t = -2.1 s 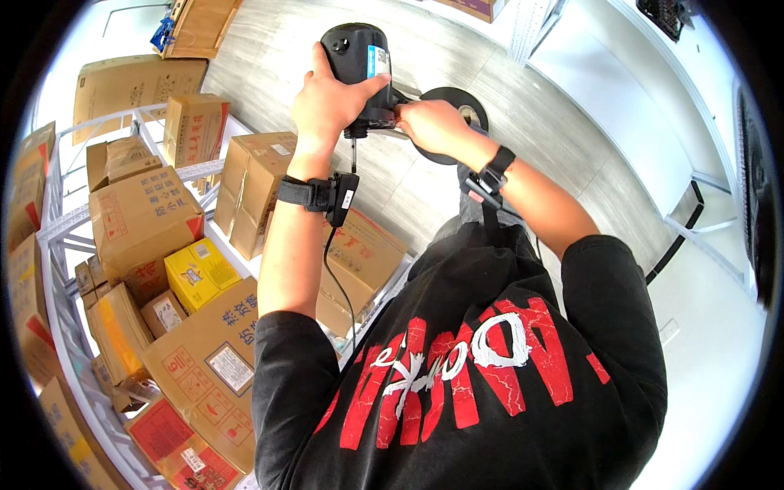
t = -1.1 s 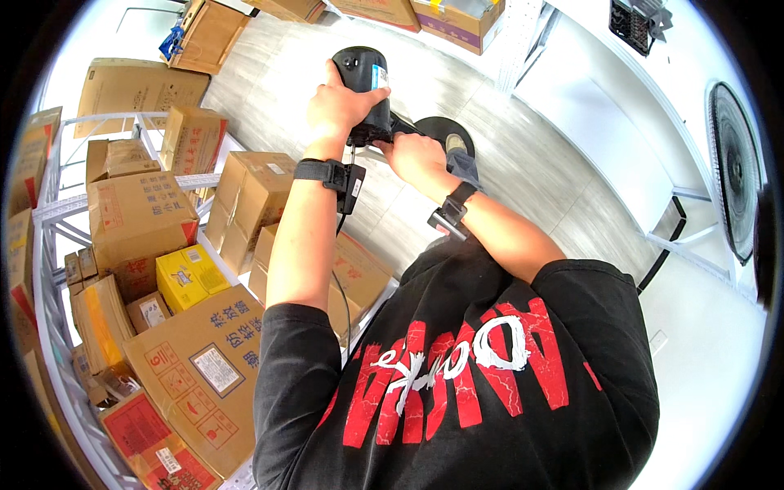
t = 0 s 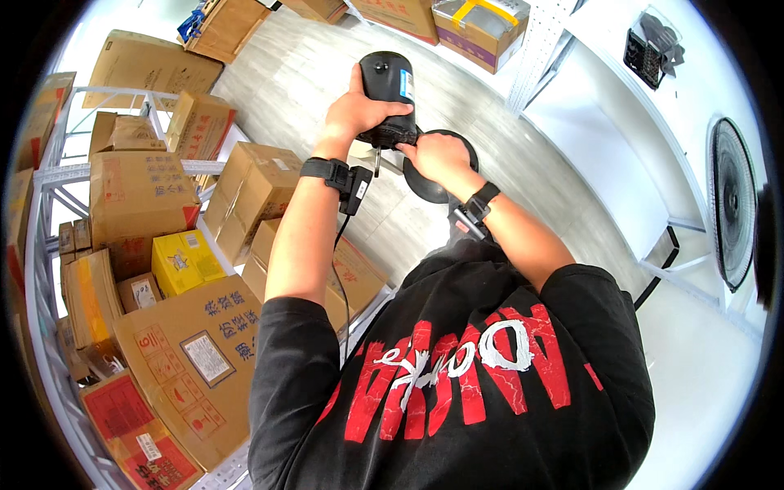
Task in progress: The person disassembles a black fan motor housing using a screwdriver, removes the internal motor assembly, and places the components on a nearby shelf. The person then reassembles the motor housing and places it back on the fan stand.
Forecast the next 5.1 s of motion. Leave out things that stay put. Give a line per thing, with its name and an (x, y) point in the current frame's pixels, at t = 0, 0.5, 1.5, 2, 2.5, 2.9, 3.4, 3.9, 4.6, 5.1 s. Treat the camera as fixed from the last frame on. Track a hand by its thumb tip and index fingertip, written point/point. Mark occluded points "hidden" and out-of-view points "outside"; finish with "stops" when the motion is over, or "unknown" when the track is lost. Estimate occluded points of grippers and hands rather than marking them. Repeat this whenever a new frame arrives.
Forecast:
black pedestal fan motor on its stand: (388, 93) (395, 91) (365, 72) (350, 63) (356, 60) (333, 42) (343, 27) (356, 40) (380, 73) (355, 73)
red and black screwdriver: hidden hidden hidden hidden hidden hidden hidden hidden (477, 151) (421, 124)
round black motor cover: (391, 138) (394, 132) (373, 92) (356, 74) (363, 75) (338, 52) (346, 37) (356, 57) (375, 86) (375, 86)
left hand: (408, 110)/(350, 68) (361, 121)/(366, 125) (352, 88)/(351, 104) (334, 73)/(337, 89) (332, 70)/(338, 83) (303, 49)/(318, 56) (313, 38)/(321, 48) (336, 60)/(335, 72) (397, 96)/(397, 69) (360, 52)/(354, 49)
right hand: (399, 149)/(424, 156) (415, 141)/(439, 139) (409, 103)/(435, 91) (389, 83)/(410, 72) (385, 78)/(411, 77) (355, 50)/(378, 53) (379, 48)/(382, 49) (407, 70)/(413, 69) (472, 154)/(466, 144) (423, 129)/(411, 110)

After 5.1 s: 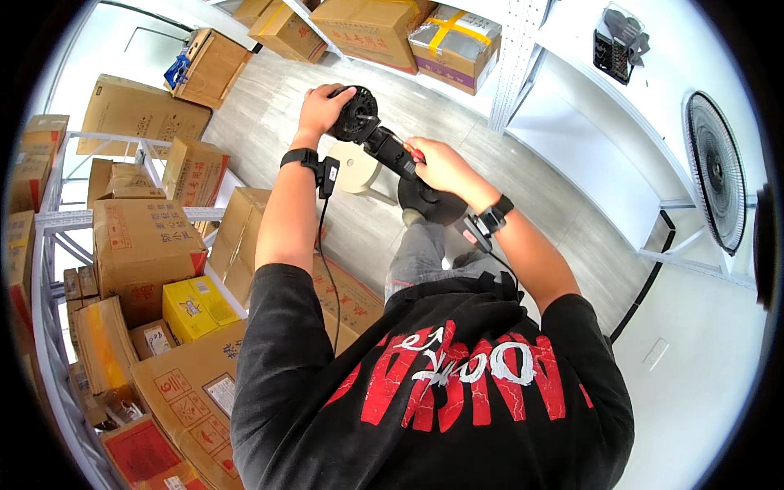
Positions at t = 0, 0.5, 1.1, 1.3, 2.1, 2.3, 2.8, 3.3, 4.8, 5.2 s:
black pedestal fan motor on its stand: (348, 113) (356, 119) (358, 122) (360, 123) stops
red and black screwdriver: (416, 156) (406, 137) (410, 142) (408, 143) (408, 142) (406, 141) (409, 140) (405, 142) (417, 146) (413, 147)
left hand: (351, 92)/(344, 90) (369, 105)/(361, 98) (366, 107)/(364, 101) (373, 107)/(364, 101) (370, 108)/(359, 101) (370, 109)/(359, 101) (371, 108)/(360, 102) (367, 112)/(353, 105) (377, 112)/(361, 104) (376, 114)/(361, 104)
right hand: (419, 160)/(406, 144) (415, 148)/(406, 135) (416, 150)/(407, 140) (417, 151)/(407, 142) (415, 150)/(408, 146) (415, 148)/(411, 145) (416, 143)/(416, 147) (415, 147)/(413, 145) (422, 149)/(435, 153) (423, 156)/(432, 152)

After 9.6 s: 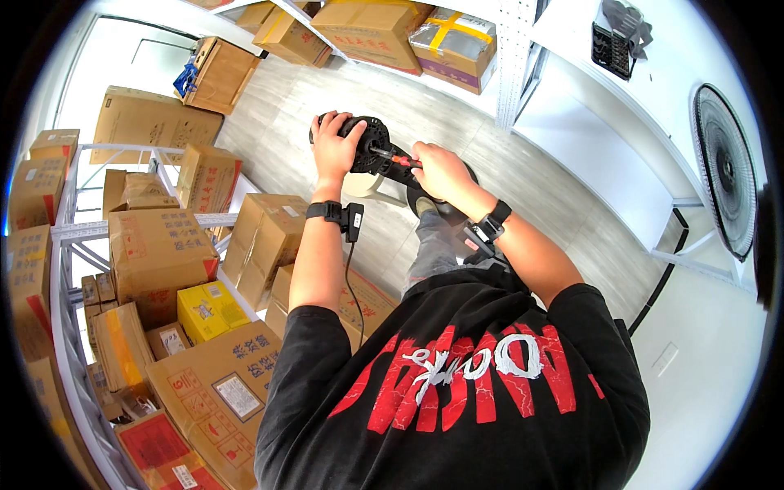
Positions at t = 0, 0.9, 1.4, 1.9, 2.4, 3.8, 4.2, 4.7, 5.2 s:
red and black screwdriver: (405, 160) (452, 169) (589, 126) (629, 87) (620, 88) (622, 78) (522, 84) (401, 117) (411, 112)
long screwdriver bit: hidden hidden (567, 97) (617, 66) (608, 74) hidden hidden (377, 103) (397, 94)
left hand: (363, 124)/(352, 118) (363, 123)/(353, 116) (361, 129)/(350, 119) (369, 139)/(357, 124) (360, 144)/(347, 131) (360, 145)/(334, 139) (365, 147)/(339, 163) (375, 142)/(349, 160) (372, 142)/(354, 157)
right hand: (417, 170)/(420, 158) (461, 180)/(464, 167) (591, 142)/(600, 135) (629, 99)/(637, 97) (624, 99)/(630, 96) (617, 89)/(627, 93) (521, 97)/(515, 100) (398, 128)/(398, 130) (403, 121)/(400, 126)

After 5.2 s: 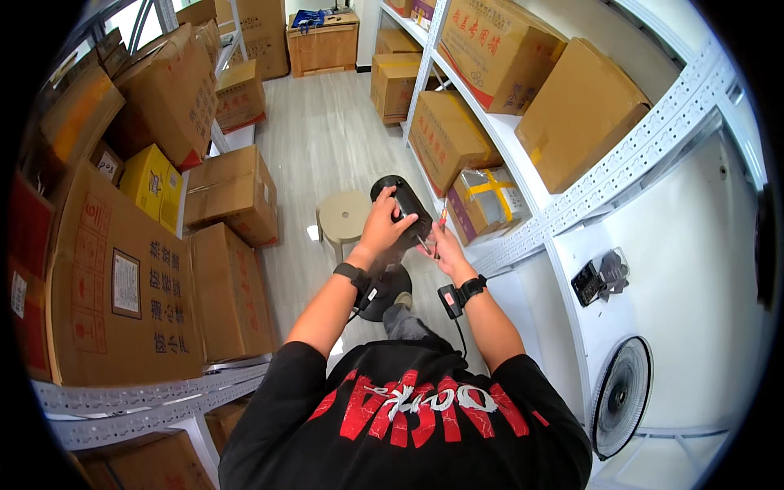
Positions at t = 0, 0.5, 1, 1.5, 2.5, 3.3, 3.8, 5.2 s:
red and black screwdriver: (442, 222) (443, 231) (450, 235) (456, 234) (504, 288) (592, 357) (628, 408) (614, 315)
round black motor cover: (416, 233) (415, 236) (415, 238) (419, 239) (462, 288) (574, 353) (618, 395) (603, 298)
long screwdriver bit: (446, 203) (446, 211) (453, 211) (458, 211) (510, 262) (601, 336) hidden hidden
left hand: (413, 218)/(392, 214) (411, 223)/(390, 220) (401, 238)/(394, 221) (401, 253)/(398, 227) (434, 298)/(446, 281) (542, 335)/(546, 329) (456, 281)/(456, 286) (353, 314)/(359, 324)
right hand: (433, 223)/(425, 223) (435, 229)/(430, 231) (441, 232)/(436, 235) (445, 236)/(442, 238) (495, 296)/(493, 272) (585, 364)/(583, 364) (621, 406)/(619, 409) (607, 308)/(608, 315)

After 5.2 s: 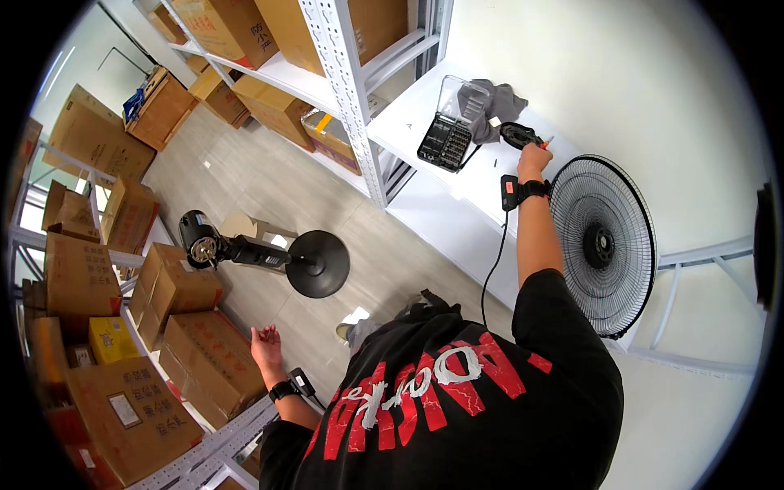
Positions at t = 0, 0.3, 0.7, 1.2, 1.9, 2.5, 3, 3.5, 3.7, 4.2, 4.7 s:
red and black screwdriver: (544, 146) (550, 155) (536, 151) (299, 277) (323, 281) (511, 187) (496, 167) (516, 195) (514, 192) (493, 171) (483, 171)
long screwdriver bit: hidden hidden hidden (270, 282) (299, 283) (413, 195) (470, 177) (483, 164) (488, 159) (494, 148) (494, 148)
short screwdriver bit: (495, 163) (495, 163) (495, 163) (495, 163) (495, 163) (495, 163) (503, 176) (511, 191) (507, 186) (476, 164) (470, 150)
left hand: (251, 326)/(261, 331) (248, 329)/(256, 334) (244, 313)/(251, 317) (250, 298)/(259, 289) (297, 283)/(293, 290) (411, 199)/(412, 204) (467, 180)/(465, 180) (479, 165)/(477, 160) (477, 166)/(481, 156) (470, 166)/(472, 163) (461, 147)/(466, 146)
right hand: (528, 143)/(537, 149) (536, 149)/(542, 157) (524, 157)/(536, 153) (312, 280)/(298, 271) (320, 289)/(329, 286) (496, 190)/(504, 191) (494, 175)/(500, 176) (509, 198)/(517, 202) (504, 194)/(511, 198) (476, 170)/(479, 173) (481, 175)/(481, 167)

